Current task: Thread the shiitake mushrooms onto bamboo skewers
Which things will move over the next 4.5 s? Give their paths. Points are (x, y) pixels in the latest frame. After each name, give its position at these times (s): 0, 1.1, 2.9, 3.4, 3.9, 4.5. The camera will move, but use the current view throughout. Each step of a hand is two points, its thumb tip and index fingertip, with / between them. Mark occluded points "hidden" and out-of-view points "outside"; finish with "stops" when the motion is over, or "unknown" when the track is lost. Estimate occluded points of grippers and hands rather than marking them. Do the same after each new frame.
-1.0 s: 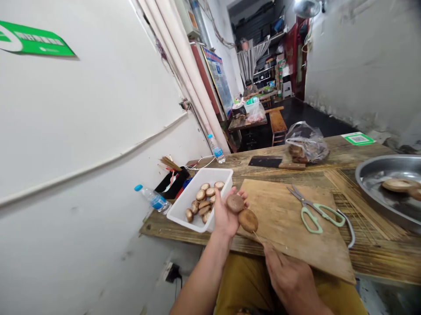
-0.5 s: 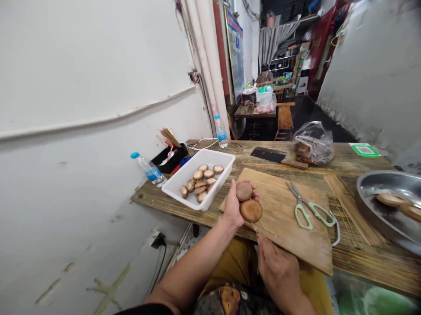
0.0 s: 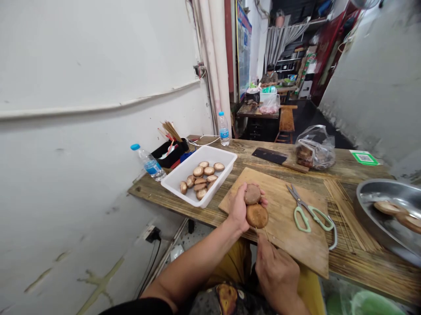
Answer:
two shiitake mushrooms on a skewer: (255, 207) (247, 198) (252, 209) (250, 210) (253, 204) (262, 202)
left hand: (245, 182)/(255, 185) (237, 175)/(248, 178) (243, 184)/(254, 186) (240, 184)/(250, 185) (246, 180)/(251, 182) (269, 196)/(268, 201)
right hand: (264, 244)/(260, 236) (260, 249)/(256, 241) (258, 249)/(257, 239) (259, 247)/(252, 239) (258, 233)/(255, 241) (267, 227)/(265, 230)

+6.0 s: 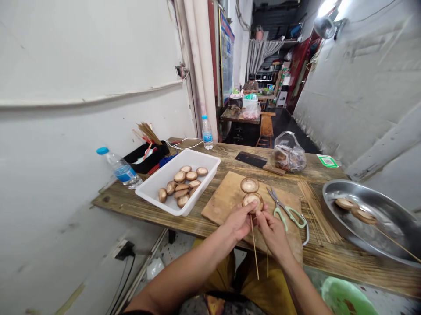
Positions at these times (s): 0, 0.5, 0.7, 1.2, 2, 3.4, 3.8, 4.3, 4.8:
two shiitake mushrooms on a skewer: (251, 195) (255, 195) (257, 202) (239, 188) (240, 196) (246, 203) (239, 203) (236, 195) (235, 196)
bamboo skewer: (268, 249) (297, 261) (308, 265) (333, 275) hidden hidden (269, 209) (249, 251) (271, 257)
left hand: (259, 202)/(261, 202) (262, 203)/(261, 203) (263, 208)/(262, 209) (240, 193)/(242, 191) (242, 202)/(243, 201) (240, 196)/(249, 204) (233, 190)/(247, 199) (228, 184)/(243, 187) (227, 182)/(241, 186)
right hand: (256, 212)/(260, 225) (260, 220)/(263, 236) (261, 227)/(262, 245) (323, 288)/(322, 302) (338, 282)/(354, 305) (256, 223)/(253, 216) (271, 242)/(268, 226) (265, 277)/(256, 260) (269, 279)/(263, 266)

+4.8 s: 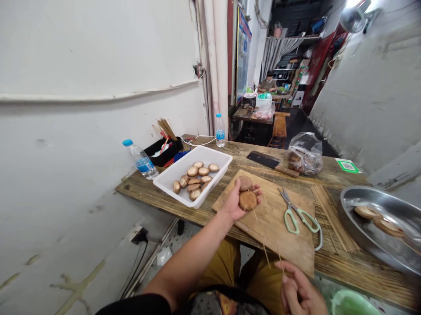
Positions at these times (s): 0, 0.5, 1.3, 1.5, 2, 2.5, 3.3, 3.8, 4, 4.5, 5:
two shiitake mushrooms on a skewer: (247, 193) (243, 189) (242, 187) (243, 188) (248, 191) (249, 193) (250, 192) (251, 189) (251, 190) (253, 194) (259, 197)
bamboo skewer: (280, 256) (261, 242) (262, 241) (261, 241) (266, 243) (265, 240) stops
left hand: (239, 178)/(253, 184) (227, 174)/(247, 176) (227, 173)/(247, 175) (227, 173)/(248, 176) (233, 175)/(255, 181) (234, 176)/(256, 184) (234, 176)/(256, 183) (236, 173)/(257, 181) (235, 173)/(257, 181) (240, 176)/(260, 189) (245, 179)/(266, 194)
right hand: (278, 277)/(272, 265) (277, 288)/(268, 259) (277, 289)/(269, 260) (277, 288)/(268, 260) (275, 270)/(268, 246) (275, 269)/(268, 246) (279, 272)/(272, 250) (281, 270)/(273, 249) (279, 267)/(271, 246) (277, 265)/(271, 245) (278, 260)/(272, 242)

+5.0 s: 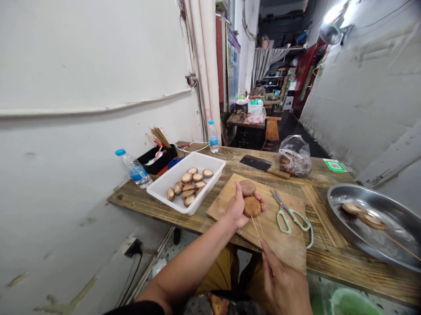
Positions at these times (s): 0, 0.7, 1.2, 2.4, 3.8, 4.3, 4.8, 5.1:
two shiitake mushrooms on a skewer: (250, 199) (255, 200) (251, 199) (254, 207) (245, 214) (243, 205) (256, 195) (251, 198)
bamboo skewer: (260, 240) (260, 236) hidden (259, 240) hidden hidden (263, 228) (261, 230)
left hand: (237, 182)/(256, 195) (238, 183)/(262, 198) (238, 177)/(252, 178) (243, 184)/(261, 197) (233, 189)/(261, 208) (226, 183)/(244, 179) unknown

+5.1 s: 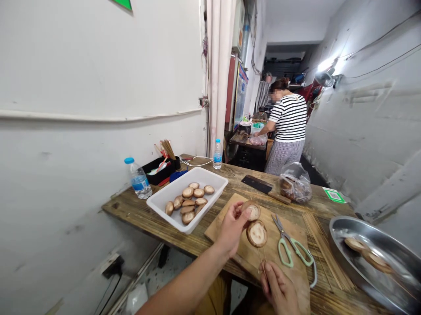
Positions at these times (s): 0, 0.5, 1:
two shiitake mushrooms on a skewer: (255, 224) (257, 221) (393, 256)
bamboo skewer: (262, 262) (270, 267) outside
left hand: (250, 211)/(247, 205) (248, 206)/(261, 212) (250, 246)/(249, 245)
right hand: (264, 265)/(260, 275) (275, 279)/(268, 288) outside

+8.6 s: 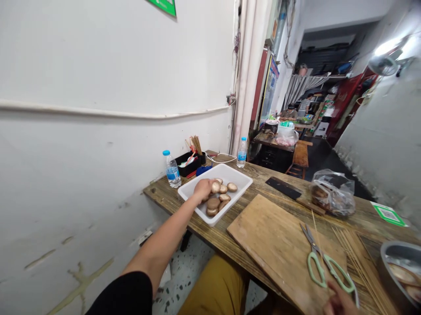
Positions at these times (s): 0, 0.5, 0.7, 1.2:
single shiitake mushroom: (212, 186) (246, 204) (257, 213) (256, 220)
left hand: (216, 180)/(217, 184) (247, 199)/(250, 198) (258, 210)/(261, 205) (259, 214)/(261, 213)

